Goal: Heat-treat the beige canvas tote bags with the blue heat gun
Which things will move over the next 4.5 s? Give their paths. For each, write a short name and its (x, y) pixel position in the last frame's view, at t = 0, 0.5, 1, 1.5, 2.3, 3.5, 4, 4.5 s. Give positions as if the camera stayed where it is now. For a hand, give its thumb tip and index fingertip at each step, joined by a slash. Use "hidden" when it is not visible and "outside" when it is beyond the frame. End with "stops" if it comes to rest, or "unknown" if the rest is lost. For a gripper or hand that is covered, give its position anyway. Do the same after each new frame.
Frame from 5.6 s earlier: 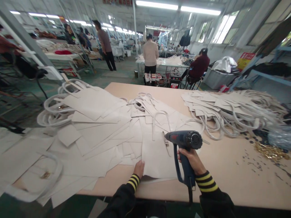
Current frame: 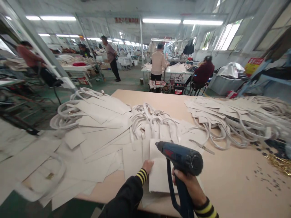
blue heat gun: (180, 159) (184, 151) (199, 153) (209, 158) (208, 151) outside (183, 161) (171, 153)
beige canvas tote bag: (161, 170) (163, 168) (163, 165) (172, 158) (165, 169) (175, 165) (109, 106) (83, 100)
left hand: (154, 162)/(156, 164) (152, 160)/(154, 163) (149, 159)/(151, 160) (180, 172)/(181, 166) (149, 162)/(147, 154) (156, 147)/(158, 148) (82, 90)/(82, 97) unknown
right hand: (176, 171)/(174, 176) (179, 161)/(179, 166) (193, 161)/(192, 166) (203, 164)/(200, 167) (198, 157)/(198, 162) outside (175, 171)/(174, 175) (163, 162)/(165, 168)

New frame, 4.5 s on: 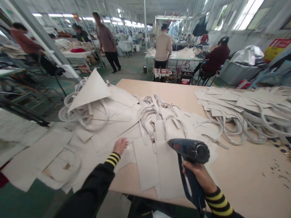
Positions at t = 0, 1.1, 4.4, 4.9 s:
blue heat gun: (190, 151) (231, 167) hidden (190, 131)
beige canvas tote bag: (170, 167) (188, 170) hidden (108, 98)
right hand: (183, 160)/(183, 166) (222, 175)/(217, 178) unknown

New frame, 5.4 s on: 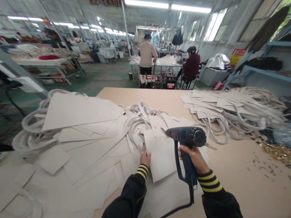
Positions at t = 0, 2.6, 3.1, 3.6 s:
blue heat gun: (186, 137) hidden hidden (145, 169)
beige canvas tote bag: (165, 156) (161, 180) (123, 147) (92, 120)

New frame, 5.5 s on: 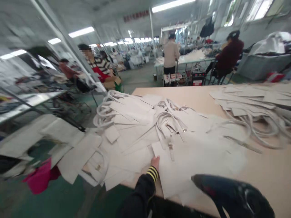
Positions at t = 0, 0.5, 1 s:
beige canvas tote bag: (180, 170) (142, 122) (121, 97)

